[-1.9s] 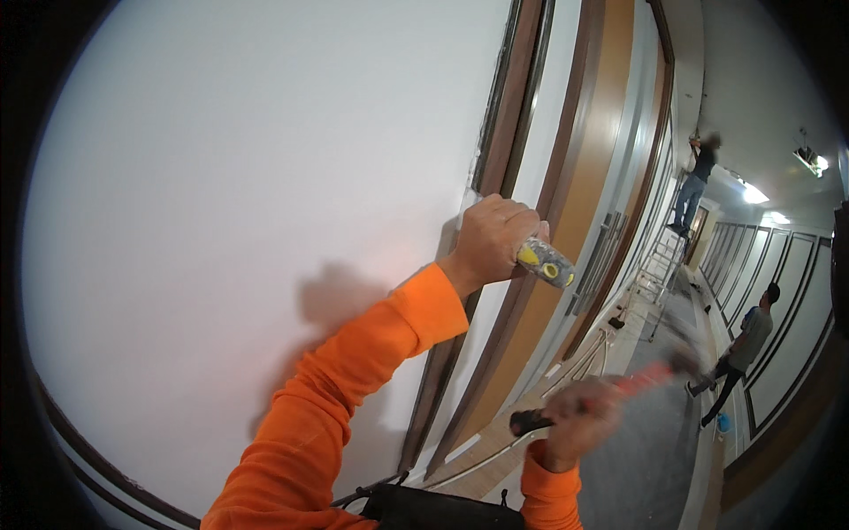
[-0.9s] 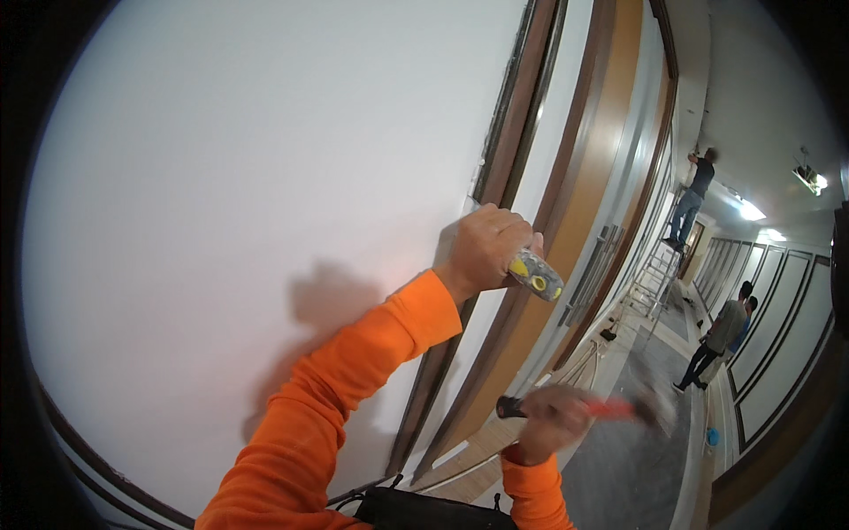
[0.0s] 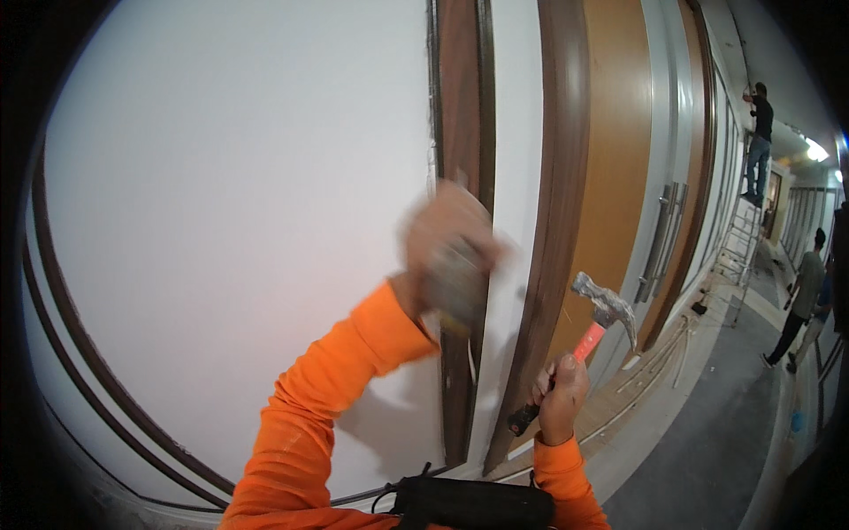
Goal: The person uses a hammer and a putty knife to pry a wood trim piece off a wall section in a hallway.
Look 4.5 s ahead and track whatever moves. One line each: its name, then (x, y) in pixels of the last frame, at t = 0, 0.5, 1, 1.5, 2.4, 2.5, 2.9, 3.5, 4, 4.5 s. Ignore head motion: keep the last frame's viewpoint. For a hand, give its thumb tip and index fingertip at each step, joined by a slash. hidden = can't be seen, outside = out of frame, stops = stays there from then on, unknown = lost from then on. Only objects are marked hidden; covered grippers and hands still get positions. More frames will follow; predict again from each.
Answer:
putty knife with grey and yellow handle: (451, 265) (412, 142) (342, 188) (493, 393) (470, 342) (466, 314) (448, 252) (457, 247) (449, 258) (445, 260)
claw hammer with red and black handle: (585, 346) (614, 353) (628, 349) (550, 354) (418, 365) (408, 360) (313, 335) (320, 348) (322, 353) (321, 356)
left hand: (495, 246)/(463, 248) (456, 128)/(425, 123) (369, 147)/(365, 176) (515, 375)/(514, 377) (452, 416)/(462, 367) (439, 420)/(443, 358) (345, 338)/(349, 308) (340, 356)/(353, 339) (341, 357)/(353, 344) (338, 360)/(350, 347)
right hand: (574, 357)/(555, 373) (606, 362)/(591, 379) (623, 358)/(602, 376) (566, 364)/(547, 379) (489, 330)/(450, 336) (469, 315)/(452, 307) (442, 263)/(453, 240) (458, 247)/(457, 244) (438, 260)/(445, 253) (440, 257)/(443, 256)

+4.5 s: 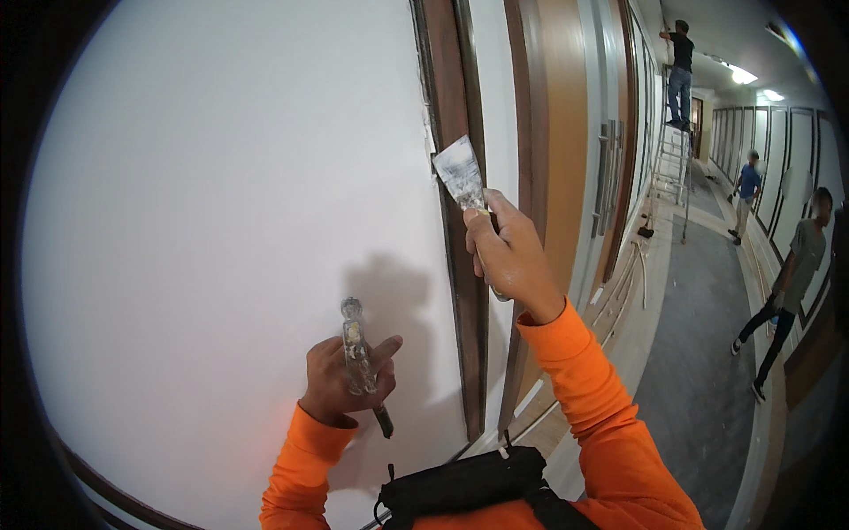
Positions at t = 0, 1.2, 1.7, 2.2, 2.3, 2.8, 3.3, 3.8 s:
putty knife with grey and yellow handle: (476, 216) (478, 163) (504, 193) (527, 220) (544, 231) (520, 339) (463, 318) (531, 374)
claw hammer with red and black handle: (361, 367) (358, 363) (385, 429) (435, 481) (437, 463) (455, 431) (458, 383) (520, 359)
left hand: (379, 364)/(394, 343) (371, 361)/(387, 341) (421, 463)/(422, 443) (466, 501)/(453, 490) (468, 489)/(454, 478) (486, 456)/(481, 421) (483, 362)/(475, 353) (511, 412)/(491, 389)
right hand: (473, 213)/(469, 214) (473, 150)/(469, 156) unknown

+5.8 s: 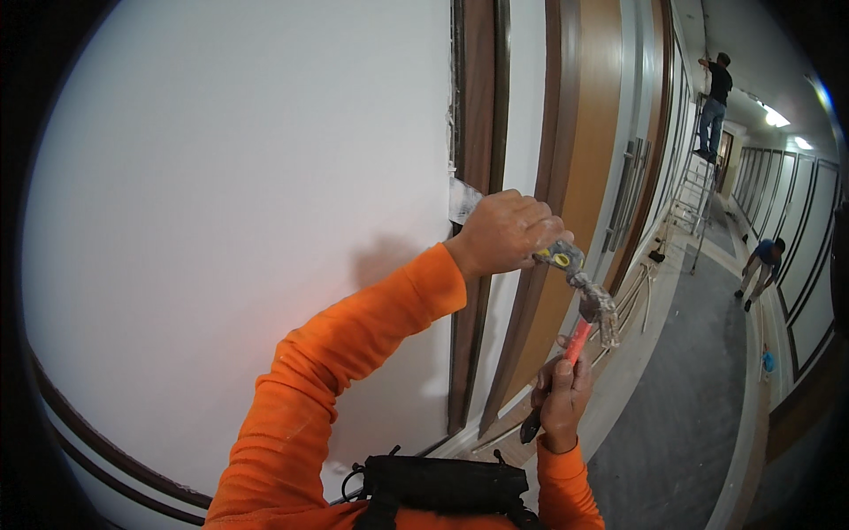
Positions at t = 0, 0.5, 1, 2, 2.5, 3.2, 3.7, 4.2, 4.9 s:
putty knife with grey and yellow handle: (515, 232) (513, 231) (510, 231) (512, 232) (505, 237) (490, 235) (495, 234) (469, 267) (520, 185)
claw hammer with red and black handle: (573, 350) (627, 357) (655, 409) (663, 433) (582, 353) (599, 370) (551, 348) (589, 361) (599, 350)
left hand: (562, 241)/(548, 235) (564, 241)/(545, 237) (543, 242)/(548, 234) (561, 235)/(540, 240) (539, 237)/(527, 233) (530, 231)/(523, 229) (526, 221)/(505, 231) (505, 275)/(492, 281) (568, 189)/(551, 194)
right hand: (568, 360)/(558, 341) (633, 374)/(605, 355) (658, 408)/(628, 396) (654, 428)/(627, 412) (590, 370)/(557, 371) (582, 390)/(559, 379) (531, 376)/(537, 374) (586, 367)/(557, 373) (598, 355)/(573, 367)

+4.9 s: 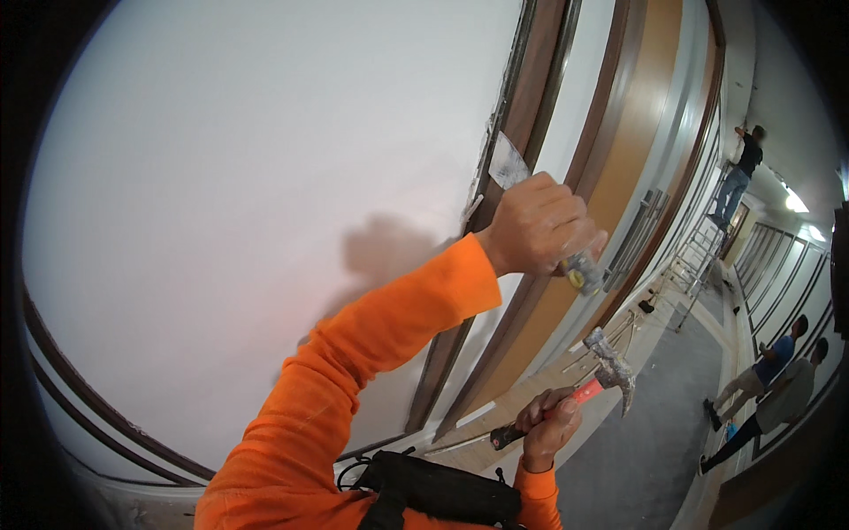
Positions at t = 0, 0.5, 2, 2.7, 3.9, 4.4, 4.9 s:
putty knife with grey and yellow handle: (547, 219) (541, 258) (486, 400) (448, 212) (488, 344) (514, 287) (510, 290)
claw hammer with red and black handle: (578, 396) (585, 402) (604, 378) (603, 378) (599, 395) (587, 394) (617, 463)
left hand: (592, 235)/(575, 236) (592, 271)/(575, 277) (494, 388)/(486, 372) (449, 228)/(452, 195) (507, 320)/(499, 327) (550, 293)/(542, 296) (552, 302)/(534, 308)
right hand: (577, 401)/(548, 406) (585, 407)/(552, 412) (599, 375)/(588, 389) (595, 378)/(587, 388) (589, 390)/(583, 402) (576, 394)/(568, 408) (606, 454)/(575, 436)

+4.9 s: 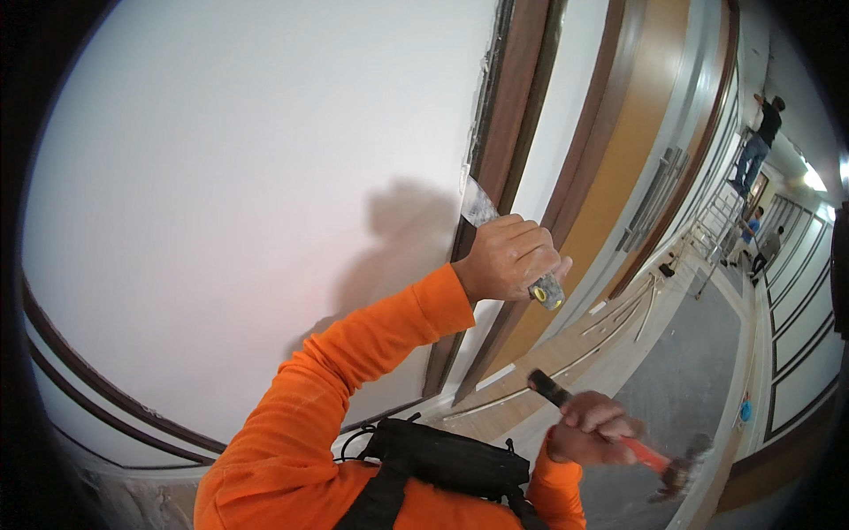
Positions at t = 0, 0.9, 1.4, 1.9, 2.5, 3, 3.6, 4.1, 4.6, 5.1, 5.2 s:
putty knife with grey and yellow handle: (513, 246) (511, 241) (506, 233) (512, 273) (504, 268) (496, 268) (492, 278) (492, 276) (481, 269) stops
claw hammer with red and black handle: (629, 443) (549, 362) (570, 379) (576, 393) (561, 395) (548, 398) (572, 446) (517, 387) (565, 417) (514, 372) (542, 407)
left hand: (560, 260)/(540, 266) (555, 248)/(539, 255) (528, 253)/(529, 242) (547, 275)/(532, 276) (533, 264)/(511, 269) (520, 265)/(501, 268) (519, 263)/(492, 272) (517, 263)/(494, 269) (512, 258)/(490, 265) (502, 260)/(493, 261) (502, 269)/(497, 268)
right hand: (617, 433)/(586, 410) (550, 380)/(527, 383) (569, 387)/(540, 392) (576, 395)/(544, 399) (558, 401)/(534, 401) (544, 413)/(523, 399) (572, 447)/(539, 423) (501, 400)/(496, 401) (557, 416)/(527, 416) (492, 378)/(493, 387) (521, 395)/(507, 400)

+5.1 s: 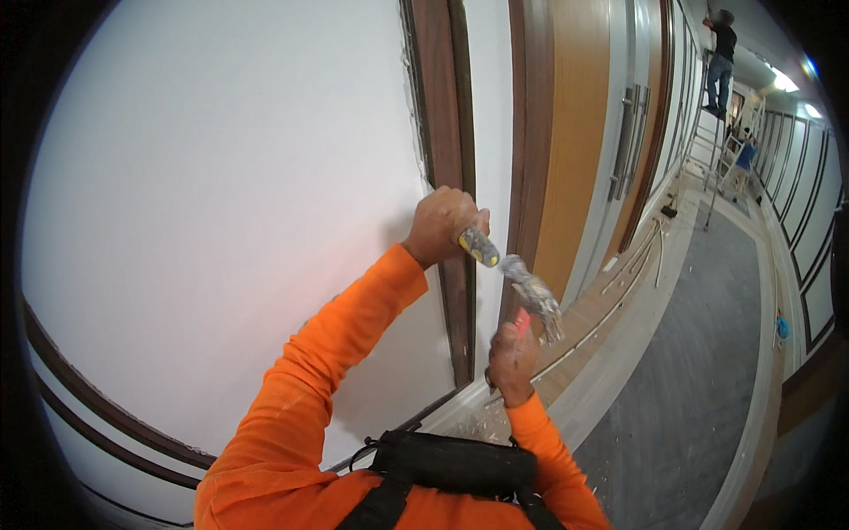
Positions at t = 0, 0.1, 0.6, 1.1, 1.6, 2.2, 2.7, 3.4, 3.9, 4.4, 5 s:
putty knife with grey and yellow handle: (463, 231) (467, 232) (481, 191) (473, 195) (442, 216) (434, 217) (437, 256) (454, 240) (454, 200) (525, 282) (503, 294)
claw hammer with red and black handle: (523, 325) (559, 352) (588, 346) (589, 346) (602, 353) (594, 334) (611, 321) (617, 311) (607, 313) (613, 315) (615, 318)
left hand: (481, 221)/(472, 224) (484, 230)/(478, 229) (514, 193)/(501, 197) (504, 204)/(500, 200) (472, 218)/(460, 185) (439, 225)/(402, 178) (465, 252)/(451, 253) (498, 247)/(473, 246) (505, 211)/(472, 208) (560, 268)/(548, 267) (525, 273)/(512, 279)
right hand: (502, 333)/(508, 345) (533, 343)/(524, 354) (588, 347)/(561, 357) (590, 346)/(567, 362) (603, 350)/(579, 363) (595, 335)/(572, 352) (611, 320)/(593, 341) (615, 314)/(602, 337) stops

